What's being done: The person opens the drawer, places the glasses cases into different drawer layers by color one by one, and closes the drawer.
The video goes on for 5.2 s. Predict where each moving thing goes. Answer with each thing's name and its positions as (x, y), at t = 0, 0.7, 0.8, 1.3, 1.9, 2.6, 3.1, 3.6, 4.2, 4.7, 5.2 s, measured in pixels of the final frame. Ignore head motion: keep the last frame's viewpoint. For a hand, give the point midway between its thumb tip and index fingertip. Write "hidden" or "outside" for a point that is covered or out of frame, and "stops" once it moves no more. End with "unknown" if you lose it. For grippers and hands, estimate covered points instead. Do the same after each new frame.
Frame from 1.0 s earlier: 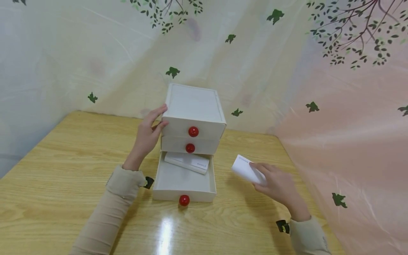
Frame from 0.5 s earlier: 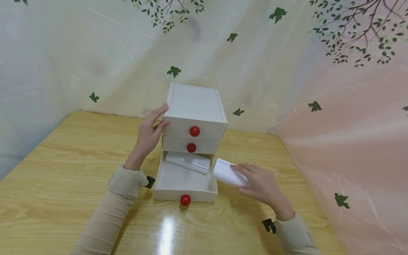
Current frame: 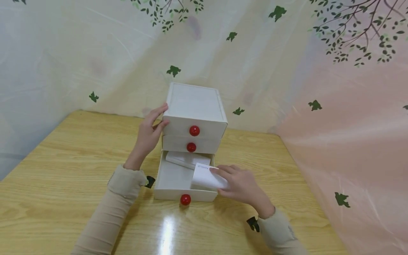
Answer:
white glasses case: (210, 178) (192, 175) (190, 173) (184, 172) (182, 174) (183, 175) (183, 175) (184, 176) (187, 178) stops
right hand: (215, 180) (198, 177) (195, 176) (188, 174) (182, 176) (182, 177) (182, 178) (186, 174) (190, 175) (189, 189) (192, 207)

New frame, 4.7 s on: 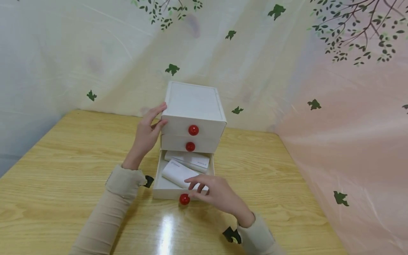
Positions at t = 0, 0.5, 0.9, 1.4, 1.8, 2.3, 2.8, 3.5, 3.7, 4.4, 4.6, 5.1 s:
white glasses case: (185, 176) (185, 176) (185, 176) (185, 176) (185, 176) (187, 177) (187, 169) (187, 162) (187, 160) hidden hidden hidden
white drawer with red knob: (185, 181) (185, 181) (185, 181) (185, 181) (186, 183) (186, 180) (186, 175) (186, 168) (186, 167) (186, 163) (186, 162) (187, 159)
right hand: (188, 189) (191, 208) (191, 208) (188, 205) (186, 203) (186, 198) (186, 189) (187, 179) (186, 177) (188, 170) (188, 167) (189, 163)

